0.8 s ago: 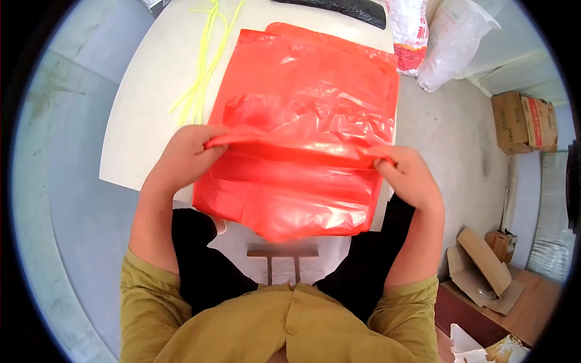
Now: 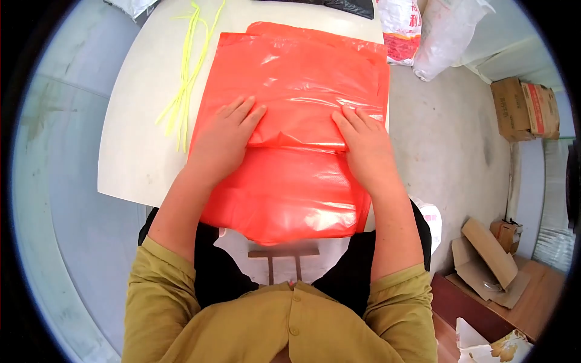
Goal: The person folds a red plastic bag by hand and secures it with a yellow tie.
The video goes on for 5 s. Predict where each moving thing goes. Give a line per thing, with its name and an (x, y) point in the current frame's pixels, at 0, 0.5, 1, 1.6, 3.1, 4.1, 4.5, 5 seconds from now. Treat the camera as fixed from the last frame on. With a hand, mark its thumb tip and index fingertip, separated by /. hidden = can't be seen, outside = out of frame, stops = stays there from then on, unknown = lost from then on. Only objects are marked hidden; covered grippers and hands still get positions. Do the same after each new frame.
folded red plastic bag: (298, 125) (319, 124) (299, 143) (299, 157) (299, 143) (301, 137) (298, 138) (296, 141)
left hand: (238, 134)/(258, 106) (271, 177)/(278, 153) (276, 171)/(269, 137) (279, 169)/(277, 132) (305, 186)/(302, 135) (308, 185)/(308, 141) (306, 213)/(309, 168) (301, 241)/(304, 190)
right hand: (350, 144)/(336, 116) (370, 119)/(395, 93) (317, 144)/(336, 108) (311, 132)/(324, 114) (310, 96)/(329, 86) (274, 101)/(283, 70) (276, 86)/(288, 55) (305, 135)/(337, 96)

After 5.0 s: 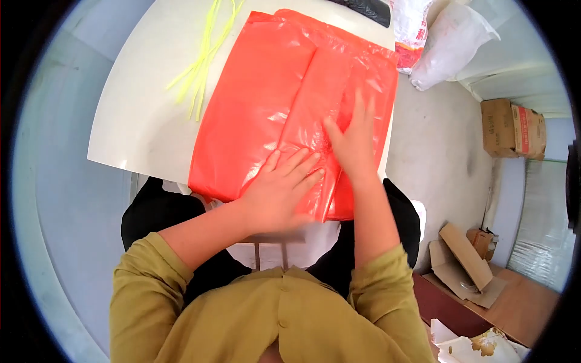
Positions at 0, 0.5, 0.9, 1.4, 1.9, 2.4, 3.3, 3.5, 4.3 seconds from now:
folded red plastic bag: (317, 123) (316, 132) (315, 129) (316, 126) (307, 131) (324, 135) (318, 137) stops
yellow tie strip: (216, 47) (216, 47) (216, 47) (226, 40) (250, 63) (264, 69) (316, 133) (316, 133) (313, 144)
left hand: (312, 220)/(320, 169) (304, 210)/(314, 180) (205, 106)/(195, 107) (206, 101)/(200, 103) (307, 143)/(319, 145) (302, 152)/(295, 119) (263, 117)/(267, 115) (257, 115)/(259, 114) (302, 133)/(309, 126)
right hand: (325, 119)/(359, 89) (316, 132)/(355, 92) (318, 136)/(355, 94) (325, 130)/(352, 106) (326, 130)/(317, 123) (335, 150)/(333, 149) (397, 160)/(399, 166) (404, 148)/(397, 155) (307, 136)/(302, 124)

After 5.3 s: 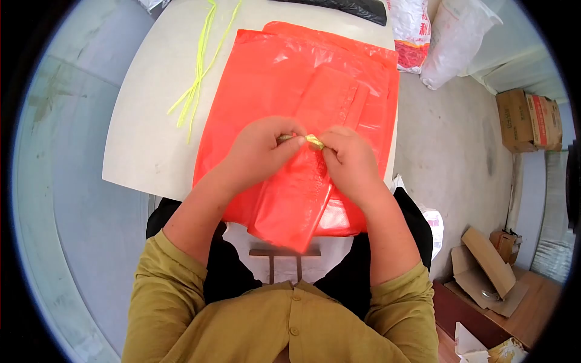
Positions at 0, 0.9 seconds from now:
yellow tie strip: (313, 141) (323, 153)
left hand: (299, 141)/(298, 143) (295, 142)/(267, 139)
right hand: (322, 146)/(321, 145) (341, 158)/(347, 166)

